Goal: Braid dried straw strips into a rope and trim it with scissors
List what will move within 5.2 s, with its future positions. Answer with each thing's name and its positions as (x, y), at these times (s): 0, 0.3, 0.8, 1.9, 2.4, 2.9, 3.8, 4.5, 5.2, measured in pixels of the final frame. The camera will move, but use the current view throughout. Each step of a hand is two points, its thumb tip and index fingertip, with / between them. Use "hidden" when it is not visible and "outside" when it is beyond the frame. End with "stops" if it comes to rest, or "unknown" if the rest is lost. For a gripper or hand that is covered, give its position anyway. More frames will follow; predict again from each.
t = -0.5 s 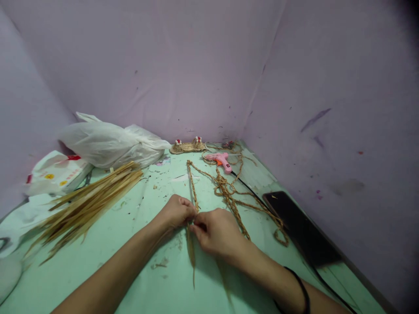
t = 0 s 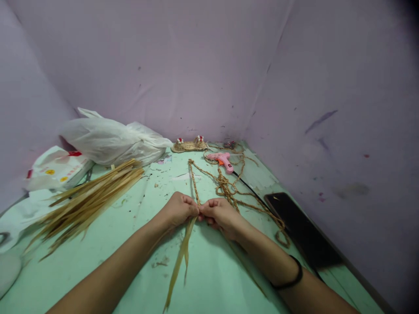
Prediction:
dried straw strip: hidden hidden (102, 197) (162, 234) (167, 233) (193, 215) (195, 248) (197, 251) (200, 253)
left hand: (197, 214)/(199, 217) (194, 214)/(193, 218) (132, 175)/(131, 177) (181, 215)/(180, 217) (191, 210)/(190, 217) (195, 213)/(194, 216) (197, 213)/(199, 215) (198, 212)/(198, 214) (211, 209)/(196, 211)

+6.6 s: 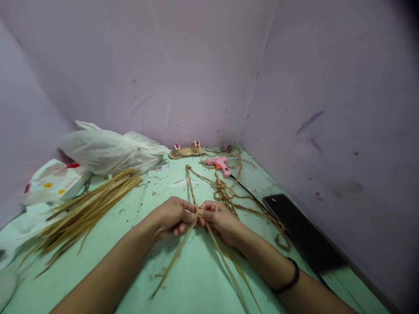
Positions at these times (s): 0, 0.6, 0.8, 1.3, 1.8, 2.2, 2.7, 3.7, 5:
braided straw rope: (194, 201) (193, 202) (193, 203) (193, 204) (192, 202) (192, 206) (192, 207) stops
left hand: (200, 221)/(201, 221) (196, 218)/(193, 220) (195, 221)/(192, 221) (193, 221)/(194, 222) (193, 221)/(192, 223) (186, 223)/(185, 233) (207, 237)/(203, 244) (194, 229)/(191, 230) (191, 232)/(190, 233)
right hand: (196, 212)/(201, 217) (197, 216)/(199, 220) (201, 218)/(201, 221) (198, 230)/(195, 238) (195, 215)/(195, 221) (194, 221)/(196, 225) (193, 222)/(199, 224) (200, 222)/(202, 229) (190, 222)/(195, 229)

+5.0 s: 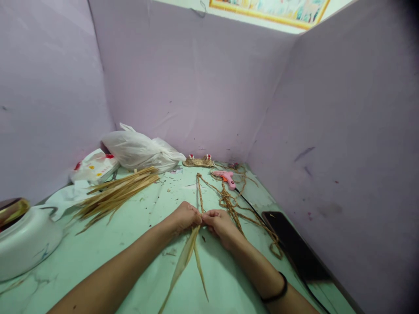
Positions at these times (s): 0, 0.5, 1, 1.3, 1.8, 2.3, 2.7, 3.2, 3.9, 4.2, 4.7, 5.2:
left hand: (201, 223)/(200, 223) (197, 223)/(199, 225) (203, 231)/(205, 230) (199, 205)/(197, 215) (201, 222)/(198, 223) (201, 223)/(198, 225) (200, 219)/(197, 221) (197, 224)/(194, 227) (197, 222)/(193, 225) (196, 223)/(192, 225) (193, 227)/(193, 230) (204, 234)/(204, 236)
right hand: (200, 215)/(203, 222) (202, 218)/(204, 224) (203, 221)/(202, 221) (202, 218)/(205, 222) (202, 221)/(202, 226) (203, 228)/(202, 235) (204, 248)/(211, 261) (229, 210)/(226, 211) (197, 222)/(198, 220) (197, 222)/(197, 221) (199, 222)/(202, 226) (199, 220)/(204, 222)

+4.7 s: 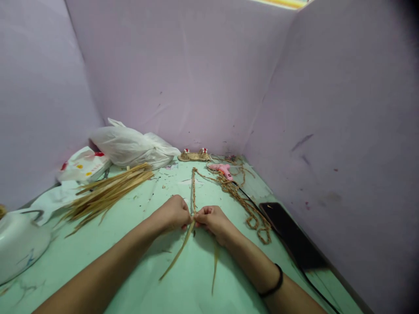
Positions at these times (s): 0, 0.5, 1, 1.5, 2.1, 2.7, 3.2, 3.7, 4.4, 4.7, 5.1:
left hand: (188, 223)/(188, 227) (200, 230)/(200, 231) (198, 219)/(198, 223) (195, 223)/(195, 224) (196, 221)/(194, 222) (193, 225)/(191, 230) (202, 221)/(196, 231) (195, 225)/(193, 228) stops
right hand: (195, 218)/(197, 221) (195, 216)/(199, 218) (195, 220)/(198, 222) (204, 222)/(202, 226) (202, 216)/(201, 221) (198, 222)/(200, 226) (196, 218)/(201, 222) (197, 224)/(200, 224) (200, 235)/(197, 241) (204, 212)/(206, 224) (200, 225)/(201, 226)

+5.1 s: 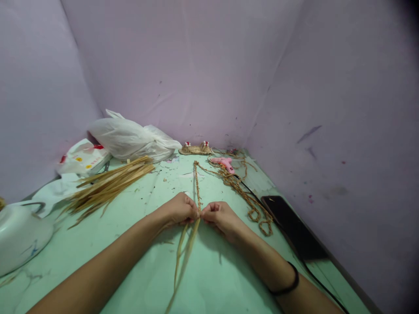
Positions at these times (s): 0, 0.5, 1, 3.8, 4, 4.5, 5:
left hand: (198, 216)/(197, 218) (206, 238)/(206, 239) (202, 218)/(201, 224) (196, 223)/(195, 225) (194, 220)/(193, 225) (196, 218)/(193, 223) (197, 219)/(194, 226)
right hand: (202, 218)/(203, 219) (202, 220)/(202, 218) (197, 219)/(201, 218) (230, 167)/(228, 164) (204, 200)/(205, 205) (201, 210)/(201, 210) (201, 218)/(200, 222)

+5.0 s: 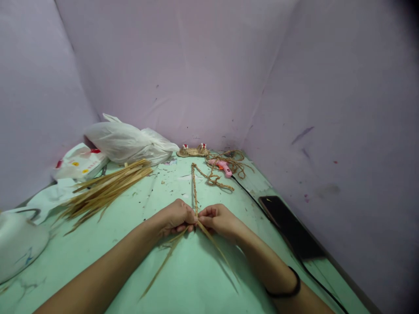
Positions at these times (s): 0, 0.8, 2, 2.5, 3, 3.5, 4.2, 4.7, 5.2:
left hand: (196, 221)/(193, 229) (197, 223)/(192, 227) (203, 240)/(201, 243) (197, 224)/(197, 229) (200, 228)/(196, 231) (197, 224)/(194, 226) (195, 234)/(193, 240) unknown
right hand: (200, 220)/(199, 225) (204, 214)/(204, 219) (199, 226)/(201, 225) (198, 228)/(199, 225) (204, 228)/(204, 232) (201, 220)/(203, 229) (201, 228)/(200, 230) (196, 228)/(198, 228) (195, 230)/(198, 231)

